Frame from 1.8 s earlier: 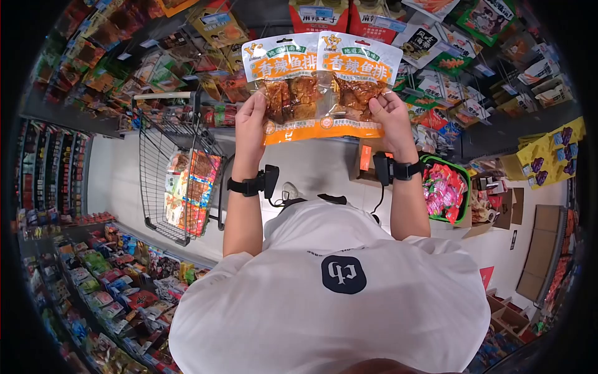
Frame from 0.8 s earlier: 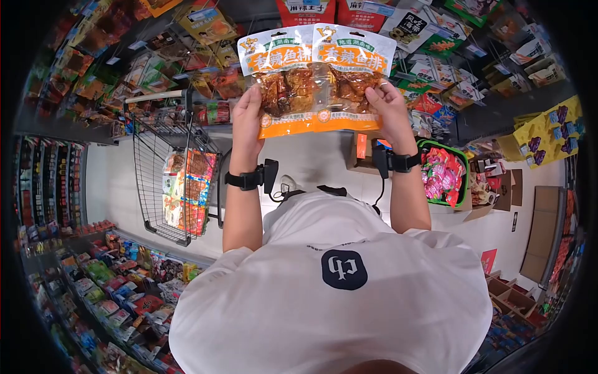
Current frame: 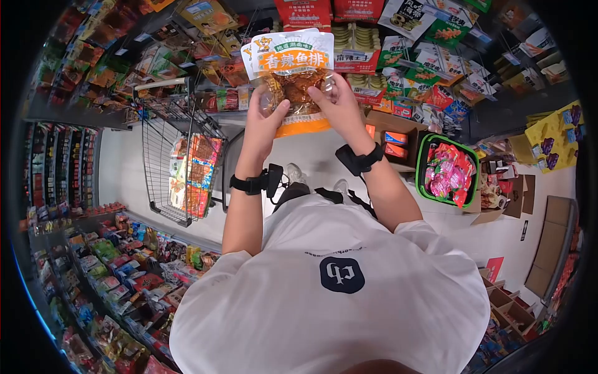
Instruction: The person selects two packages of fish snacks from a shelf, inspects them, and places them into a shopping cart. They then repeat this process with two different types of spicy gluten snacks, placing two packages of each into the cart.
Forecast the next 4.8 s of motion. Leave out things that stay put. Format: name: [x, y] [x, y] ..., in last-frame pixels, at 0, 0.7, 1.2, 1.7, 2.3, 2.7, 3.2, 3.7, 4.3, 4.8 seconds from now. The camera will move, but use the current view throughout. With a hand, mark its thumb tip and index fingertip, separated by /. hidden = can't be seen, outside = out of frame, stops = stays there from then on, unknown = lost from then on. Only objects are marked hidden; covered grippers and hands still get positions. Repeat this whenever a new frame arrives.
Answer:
orange and white fish snack pack: [252, 64] [245, 107] [156, 167] [140, 201] [136, 204] [131, 194] [129, 193] [137, 178] [154, 167] hidden
orange and white fish snack pack: [298, 81] [277, 72] [133, 172] [126, 210] [128, 185] [131, 170] [133, 165] [130, 158] [147, 163] [168, 169]
left hand: [286, 100]/[273, 83] [235, 142]/[219, 121] [159, 191]/[160, 179] [148, 216]/[148, 210] [138, 216]/[140, 212] [134, 202]/[136, 200] [131, 204]/[133, 201] [135, 188]/[137, 188] [162, 170]/[156, 169] [183, 177]/[178, 170]
right hand: [311, 89]/[324, 73] [251, 111]/[248, 98] [161, 170]/[163, 165] [138, 198]/[140, 196] [138, 196]/[139, 195] [135, 170]/[138, 174] [134, 153]/[136, 158] [138, 167]/[140, 171] [153, 167]/[158, 170] [177, 168]/[181, 166]

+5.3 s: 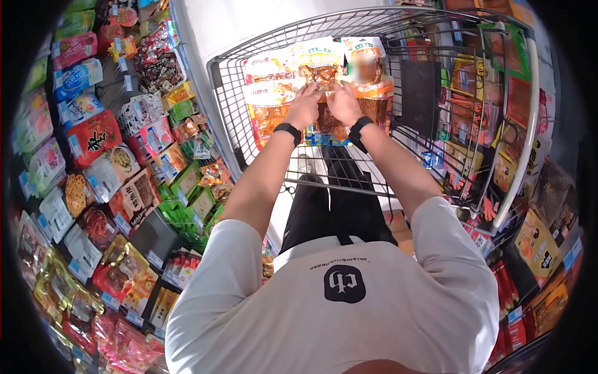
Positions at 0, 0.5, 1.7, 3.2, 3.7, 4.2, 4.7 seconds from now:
orange and white fish snack pack: [320, 67] [354, 219] stops
left hand: [315, 106]/[323, 91] [294, 173]/[290, 168] [334, 259]/[338, 249] [456, 365]/[460, 361] unknown
right hand: [329, 99]/[333, 82] [351, 191]/[361, 176] [385, 284]/[395, 280] outside unknown

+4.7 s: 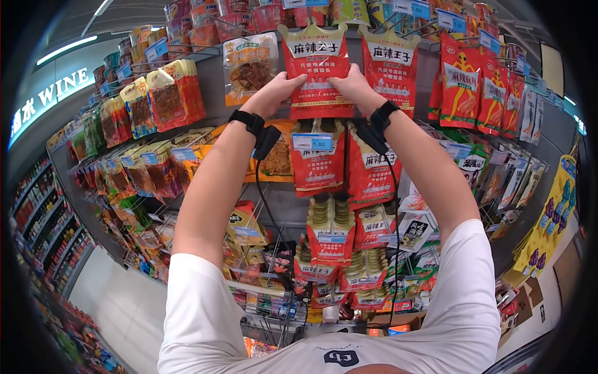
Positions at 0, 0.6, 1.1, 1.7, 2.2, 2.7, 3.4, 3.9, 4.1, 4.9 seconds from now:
red crown-topped gluten snack pack: [317, 73] [318, 72] [317, 72] [318, 59] [315, 63] [326, 109] [368, 273] [400, 285] [414, 292] [391, 319]
red crown-topped gluten snack pack: hidden hidden hidden hidden hidden [321, 175] [298, 272] [333, 283] [354, 292] [363, 318]
left hand: [307, 77]/[301, 81] [310, 72]/[294, 73] [309, 74]/[303, 80] [310, 68]/[295, 69] [308, 72]/[293, 70] [287, 120]/[293, 118] [277, 285]/[283, 276] [306, 295]/[316, 288] [328, 306]/[336, 299] [366, 341]/[370, 332]
right hand: [328, 80]/[344, 72] [332, 68]/[343, 71] [325, 78]/[332, 78] [328, 69]/[333, 68] [329, 73]/[339, 72] [343, 128]/[344, 120] [380, 287]/[382, 281] [416, 294]/[413, 289] [436, 297]/[427, 293] [396, 333]/[405, 316]

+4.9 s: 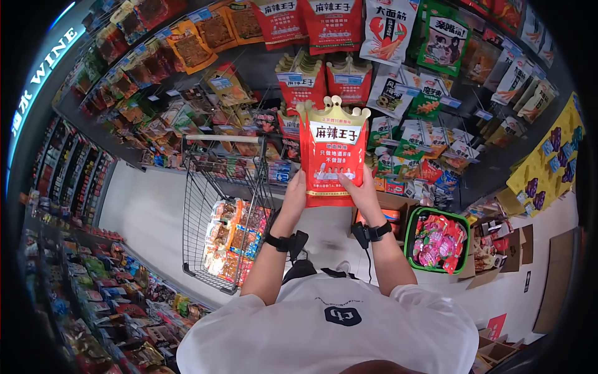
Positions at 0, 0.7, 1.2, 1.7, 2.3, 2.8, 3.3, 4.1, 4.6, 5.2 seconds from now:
red crown-topped gluten snack pack: [335, 154] [288, 137] [263, 127] [219, 135] [182, 149] [185, 150] [179, 170] [185, 208] [203, 252] [215, 261]
red crown-topped gluten snack pack: [303, 145] [273, 136] [237, 155] [189, 158] [153, 185] [156, 179] [167, 185] hidden hidden hidden
left hand: [302, 170]/[313, 166] [293, 185]/[267, 157] [231, 182]/[226, 163] [188, 186]/[181, 172] [156, 204]/[151, 197] [157, 198]/[154, 190] [169, 200]/[166, 193] [199, 223]/[190, 220] [204, 256]/[205, 257] [217, 265]/[213, 272]
right hand: [341, 174]/[354, 158] [264, 179]/[281, 148] [253, 168]/[252, 157] [220, 154]/[216, 152] [190, 153]/[192, 146] [194, 153]/[195, 146] [170, 191]/[174, 178] [193, 216]/[193, 215] [206, 250]/[207, 247] [219, 257]/[220, 249]

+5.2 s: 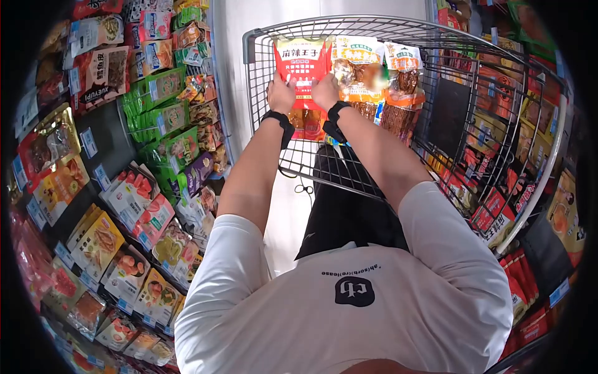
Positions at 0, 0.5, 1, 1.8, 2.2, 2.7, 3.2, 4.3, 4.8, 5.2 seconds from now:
red crown-topped spicy strip pack: hidden hidden hidden hidden hidden hidden hidden hidden outside [438, 366]
red crown-topped spicy strip pack: hidden hidden hidden hidden hidden hidden hidden hidden outside [449, 372]
left hand: [295, 81]/[278, 73] [313, 137]/[311, 139] [363, 169]/[359, 159] [453, 323]/[458, 318] outside unknown
right hand: [314, 81]/[329, 74] [372, 143]/[368, 137] [435, 268]/[437, 260] [424, 341]/[428, 339] outside unknown

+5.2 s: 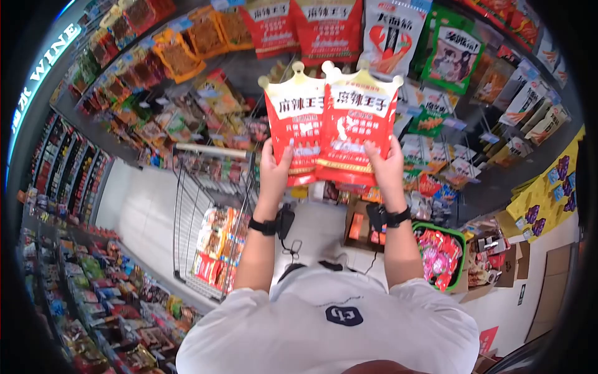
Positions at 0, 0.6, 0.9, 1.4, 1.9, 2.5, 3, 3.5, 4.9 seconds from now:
red crown-topped spicy strip pack: [358, 126] [302, 164] [297, 171] [299, 175] [248, 169] [282, 146] [277, 177] [253, 171] [226, 180]
red crown-topped spicy strip pack: [297, 126] [222, 181] [224, 185] [231, 183] [213, 171] [257, 169] [246, 196] [217, 200] [179, 216]
left hand: [288, 146]/[285, 138] [205, 196]/[210, 189] [206, 199]/[211, 192] [210, 196]/[217, 190] [216, 188]/[223, 180] [269, 214]/[254, 193] [250, 218]/[232, 210] [230, 225]/[209, 221] [191, 239]/[179, 231]
right hand: [368, 143]/[374, 132] [315, 179]/[322, 168] [309, 185]/[315, 174] [314, 187]/[318, 176] [261, 179]/[274, 164] [253, 189]/[255, 177] [272, 191]/[266, 189] [256, 189]/[244, 191] [250, 184]/[241, 185]

